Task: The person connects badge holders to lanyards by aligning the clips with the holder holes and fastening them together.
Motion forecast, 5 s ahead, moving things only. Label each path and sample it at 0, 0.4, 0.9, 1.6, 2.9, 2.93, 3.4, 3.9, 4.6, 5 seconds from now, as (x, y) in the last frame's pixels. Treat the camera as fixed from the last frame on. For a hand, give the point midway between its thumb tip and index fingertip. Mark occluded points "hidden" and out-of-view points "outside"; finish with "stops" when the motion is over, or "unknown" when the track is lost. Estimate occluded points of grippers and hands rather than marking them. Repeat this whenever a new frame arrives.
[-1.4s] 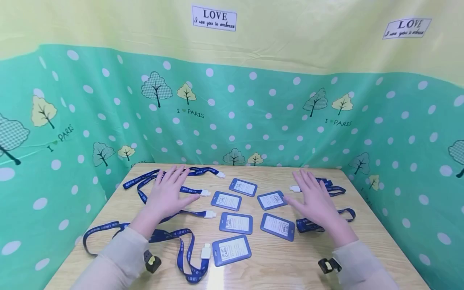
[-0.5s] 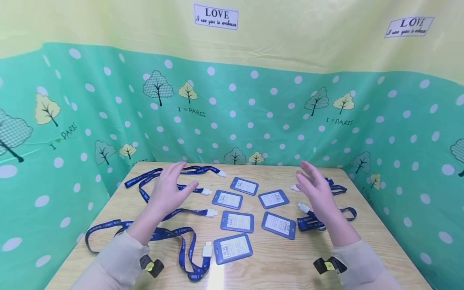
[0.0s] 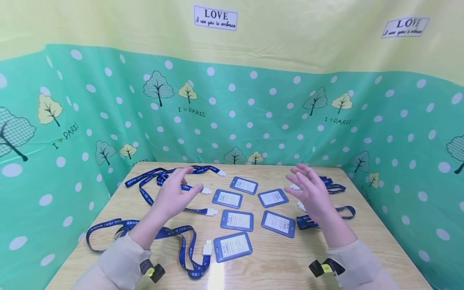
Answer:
blue lanyard with white clip: (176, 231) (176, 231) (176, 231) (176, 231) (165, 240) (165, 240) (165, 239) (164, 239) (165, 230) (165, 231)
left hand: (195, 177) (199, 186) (204, 203) (211, 220) (207, 254) (207, 255) (206, 255) (204, 250) (199, 243) (198, 244)
right hand: (296, 169) (286, 175) (276, 180) (257, 196) (239, 220) (239, 221) (237, 222) (238, 222) (239, 222) (241, 215)

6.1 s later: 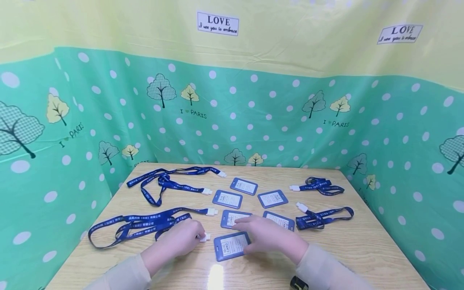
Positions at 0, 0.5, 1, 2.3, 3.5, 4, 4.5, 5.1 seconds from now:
left hand: (199, 242) (199, 242) (199, 242) (199, 243) (206, 246) (207, 248) (210, 248) (214, 250)
right hand: (233, 243) (235, 254) (236, 253) (244, 255) stops

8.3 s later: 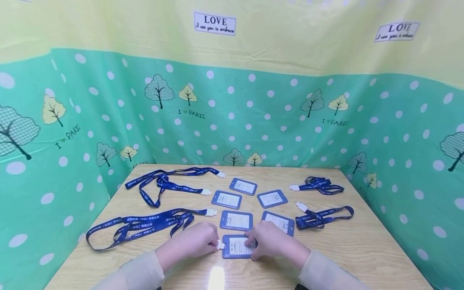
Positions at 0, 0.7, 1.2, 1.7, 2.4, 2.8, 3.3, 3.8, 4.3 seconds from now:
blue lanyard with white clip: (171, 223) (169, 226) (169, 226) (168, 227) (169, 228) (170, 228) (169, 228) (169, 228) (176, 238)
left hand: (212, 255) (214, 254) (214, 255) (213, 255) (217, 253) (217, 253) (216, 253) (217, 252) (218, 231)
right hand: (244, 256) (243, 256) (243, 256) (242, 256) (241, 256) (240, 256) (240, 256) (240, 256) (239, 237)

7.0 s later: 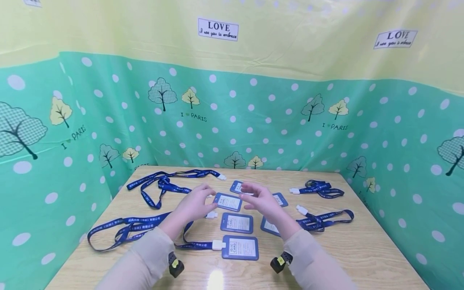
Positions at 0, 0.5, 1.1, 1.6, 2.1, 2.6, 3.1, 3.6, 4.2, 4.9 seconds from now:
left hand: (214, 201) (212, 210) (210, 218) (209, 218) (208, 218) (208, 221) stops
right hand: (238, 191) (234, 197) (232, 200) (232, 202) (231, 208) (229, 214) (230, 214) (233, 205) (237, 207) (239, 218)

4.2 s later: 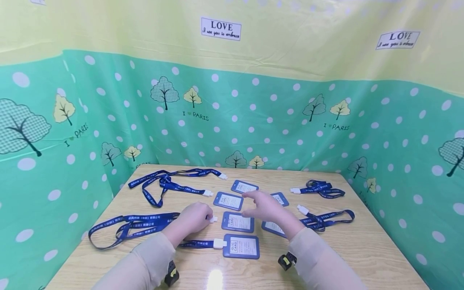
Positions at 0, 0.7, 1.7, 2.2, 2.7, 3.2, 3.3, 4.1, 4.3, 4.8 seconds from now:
right hand: (239, 206) (240, 217) (241, 225) (242, 226) stops

